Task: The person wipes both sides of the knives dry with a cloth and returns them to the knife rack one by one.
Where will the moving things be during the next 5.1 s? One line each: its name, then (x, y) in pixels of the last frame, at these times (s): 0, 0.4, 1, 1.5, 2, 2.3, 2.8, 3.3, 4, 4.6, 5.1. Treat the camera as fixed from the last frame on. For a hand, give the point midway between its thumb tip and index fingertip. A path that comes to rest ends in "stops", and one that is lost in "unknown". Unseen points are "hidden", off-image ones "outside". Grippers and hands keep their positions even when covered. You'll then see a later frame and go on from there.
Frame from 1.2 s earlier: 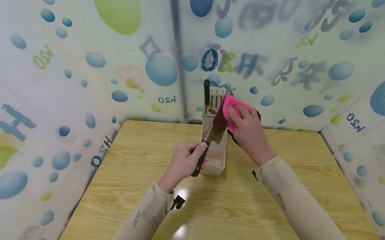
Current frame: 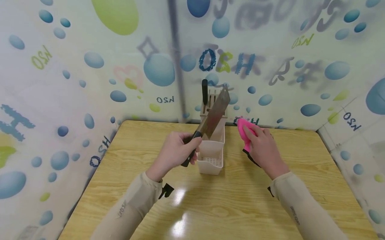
steel cleaver with black handle: (211, 121) (209, 119) (209, 111) (214, 101) (216, 98) (217, 99) stops
pink cloth with black edging: (245, 131) (247, 144) (245, 150) (255, 155) (252, 158) stops
left hand: (198, 143) (195, 140) (195, 128) (196, 115) (199, 104) (201, 105) (204, 102) (208, 99) (210, 96) (209, 88) (215, 82)
right hand: (244, 134) (244, 145) (242, 148) (230, 143) (216, 143) (216, 145) (216, 147) stops

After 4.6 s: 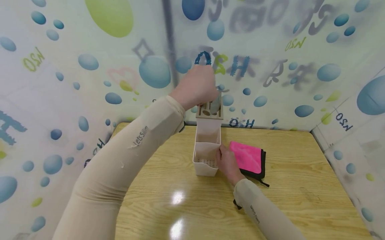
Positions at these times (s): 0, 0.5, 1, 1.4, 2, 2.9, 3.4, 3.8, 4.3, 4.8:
steel cleaver with black handle: (215, 103) (215, 102) (216, 100) (217, 91) (220, 90) stops
left hand: (204, 90) (210, 84) (211, 85) (213, 85) (221, 79) (221, 81) (221, 79) (221, 83) (222, 86) (222, 87)

